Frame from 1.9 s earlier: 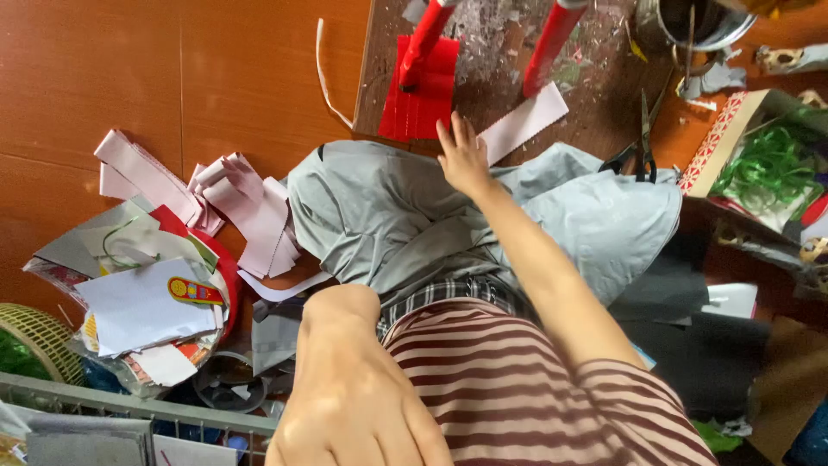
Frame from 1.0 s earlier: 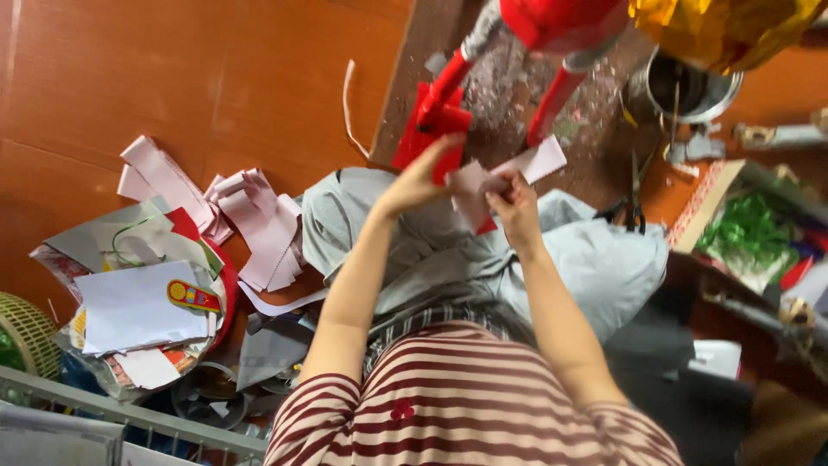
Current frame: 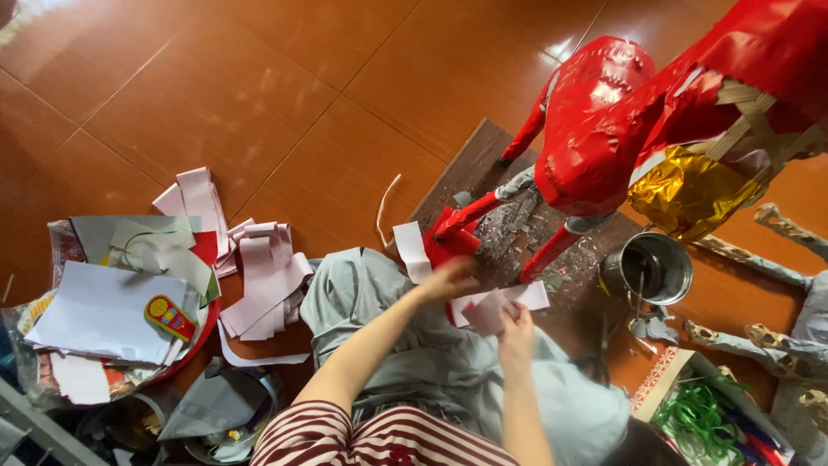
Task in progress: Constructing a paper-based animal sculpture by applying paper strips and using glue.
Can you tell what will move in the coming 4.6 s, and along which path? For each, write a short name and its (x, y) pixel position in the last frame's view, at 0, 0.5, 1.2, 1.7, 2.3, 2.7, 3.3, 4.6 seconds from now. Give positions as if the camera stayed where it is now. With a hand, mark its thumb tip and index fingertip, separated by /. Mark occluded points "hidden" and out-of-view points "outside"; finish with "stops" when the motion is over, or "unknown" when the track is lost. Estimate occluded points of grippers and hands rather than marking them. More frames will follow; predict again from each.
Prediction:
wooden glue brush: (640, 293) (640, 293) (635, 299) (617, 297) (541, 287) (489, 280) (480, 326) (507, 290)
red paper strip with white back: (489, 312) (458, 296) (459, 298) (465, 293) (468, 287) stops
left hand: (476, 285)/(476, 263) (453, 308)/(459, 305) (455, 314)/(460, 297) (458, 305)/(465, 288) (462, 298)/(464, 295) (463, 303)/(469, 299) (463, 292)/(467, 297) (459, 294)/(467, 297)
right hand: (502, 308)/(509, 300) (673, 329)/(665, 328) (631, 331)/(636, 319) (603, 327)/(596, 323) (553, 374)/(544, 366) (506, 320)/(500, 306) (489, 379)/(488, 367) (506, 336)/(504, 312)

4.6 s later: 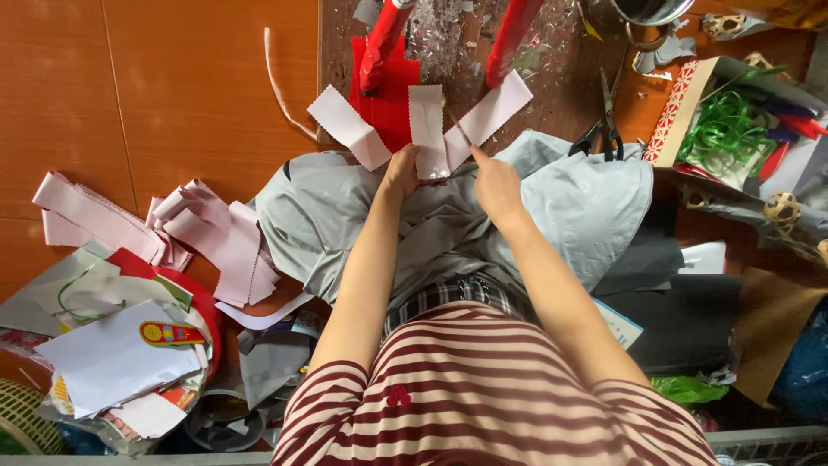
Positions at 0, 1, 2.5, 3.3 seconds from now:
wooden glue brush: (461, 131) (635, 34) (651, 33) (651, 33)
red paper strip with white back: (428, 131) (438, 129) (471, 188) (470, 137)
left hand: (418, 146)/(429, 144) (411, 111)/(439, 103) (460, 185)/(469, 159) (424, 144)/(427, 131)
right hand: (485, 172)/(472, 146) (641, 70)/(648, 58) (499, 165)/(495, 163) (584, 141)/(568, 142)

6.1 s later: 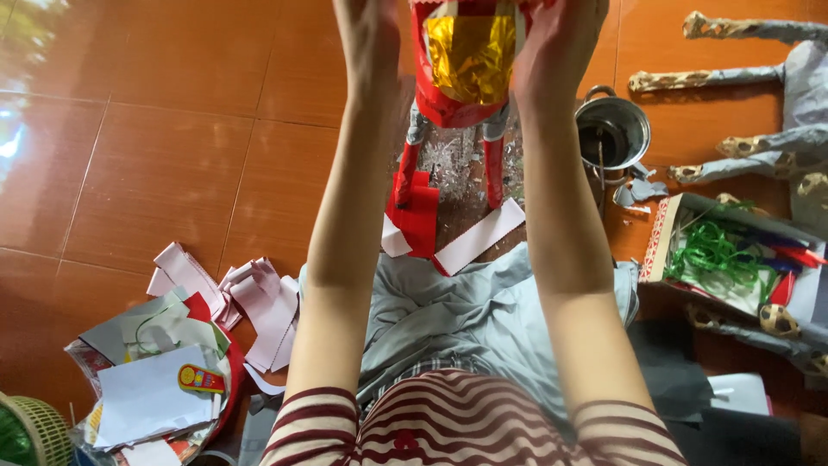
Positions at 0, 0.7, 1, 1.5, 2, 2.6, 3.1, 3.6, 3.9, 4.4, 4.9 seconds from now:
wooden glue brush: (602, 175) (602, 175) (596, 168) (587, 156) (570, 167) (579, 181) (473, 248) (447, 234) (447, 283) (457, 285) (437, 212)
red paper strip with white back: (480, 237) (480, 237) (480, 237) (476, 239) (482, 242) (445, 257) (441, 240) (447, 246) (448, 230) (449, 232) (443, 236)
left hand: outside (419, 58)/(413, 23) (409, 186)/(411, 172) (447, 264)/(439, 249) (443, 256)/(446, 253) (432, 267)/(432, 260) (432, 263)/(440, 255) (441, 275)/(450, 270) (441, 261)/(452, 259) (439, 260)/(450, 258) (435, 258)/(446, 255)
right hand: outside (550, 62)/(566, 27) (569, 171)/(558, 166) (573, 190)/(569, 179) (573, 205)/(581, 188) (587, 215)/(575, 219) (500, 278)/(496, 269) (473, 267)/(464, 251) (479, 315)/(472, 303) (497, 330)/(486, 311) (464, 245)/(459, 232)

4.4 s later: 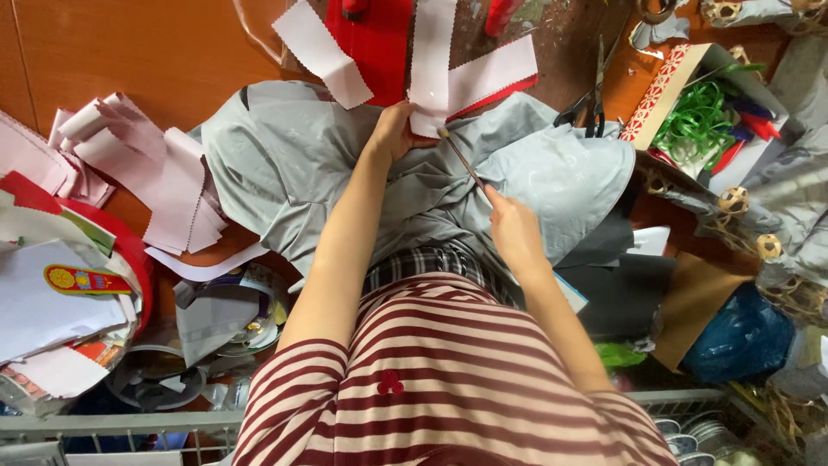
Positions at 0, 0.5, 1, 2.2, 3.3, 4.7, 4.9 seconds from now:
wooden glue brush: (462, 158) (444, 38) (469, 65) (722, 28) hidden hidden hidden
red paper strip with white back: (432, 62) (425, 68) (424, 68) (478, 101) hidden outside outside
left hand: (416, 105)/(428, 101) (410, 101)/(423, 96) (407, 102)/(420, 98) (434, 68)/(452, 84) unknown
right hand: (500, 210)/(487, 187) (463, 92)/(457, 69) (480, 108)/(472, 85) (506, 83)/(512, 75) outside outside unknown

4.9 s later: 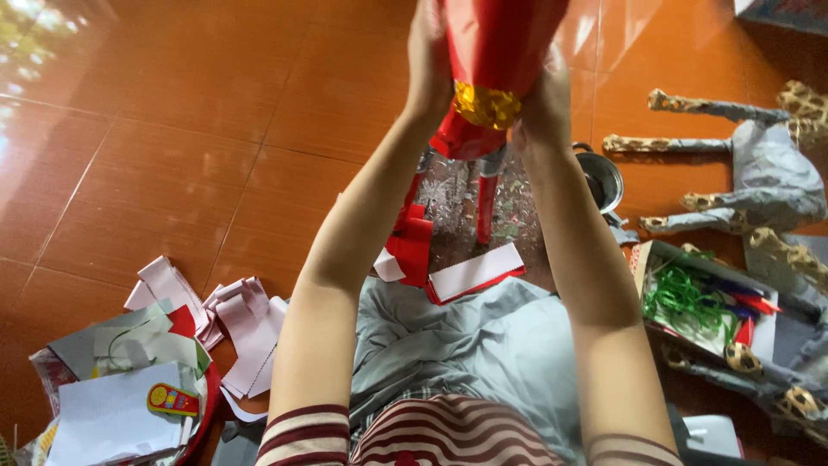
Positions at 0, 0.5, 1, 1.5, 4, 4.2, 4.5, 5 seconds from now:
left hand: outside (450, 7)/(471, 6) (412, 36)/(414, 11) outside (378, 180)/(389, 189) (350, 202)/(359, 209) (367, 202)/(368, 209) (359, 185)/(353, 189)
right hand: (523, 38)/(515, 23) (512, 52)/(506, 37) (548, 84)/(537, 71) (586, 20)/(520, 12) unknown

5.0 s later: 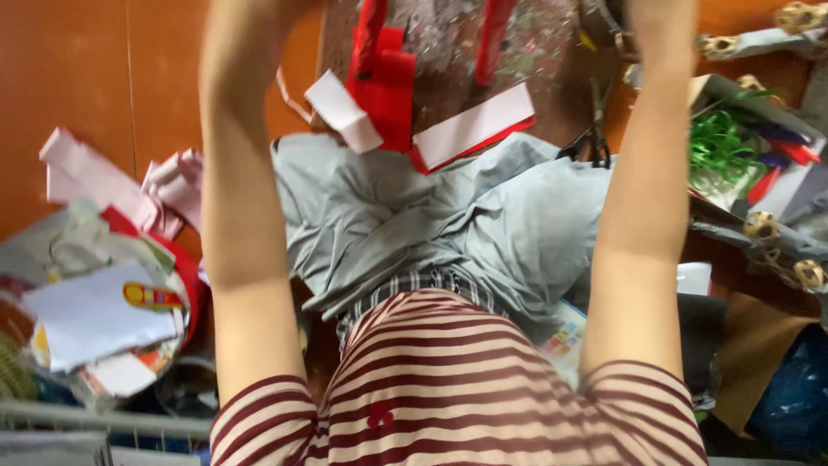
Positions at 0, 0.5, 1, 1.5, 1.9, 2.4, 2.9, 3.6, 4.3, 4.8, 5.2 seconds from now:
wooden glue brush: hidden (626, 35) (604, 79) (496, 129) (416, 167) (439, 220) (454, 195) (455, 171) (641, 76) (640, 113) hidden
red paper strip with white back: (343, 111) (343, 134) (387, 159) (423, 166) (433, 171) (428, 158) (427, 158) (428, 160) (436, 183) (444, 199) (455, 189)
left hand: (302, 43)/(295, 46) (350, 148)/(313, 127) (378, 159)/(373, 123) (416, 180)/(407, 160) (431, 179)/(429, 178) (421, 169)/(433, 169) (422, 170)/(438, 174) (423, 170)/(437, 171) (417, 168)/(432, 170) (441, 196)/(423, 156) (335, 153)/(336, 147)
right hand: (609, 3)/outside (623, 77)/(628, 55) (603, 125)/(590, 126) (497, 224)/(491, 204) (463, 205)/(451, 180) (482, 261)/(472, 242) (492, 243)/(482, 217) (480, 198)/(469, 176) (599, 128)/(620, 97) (474, 190)/(471, 186) (654, 183)/(624, 169)

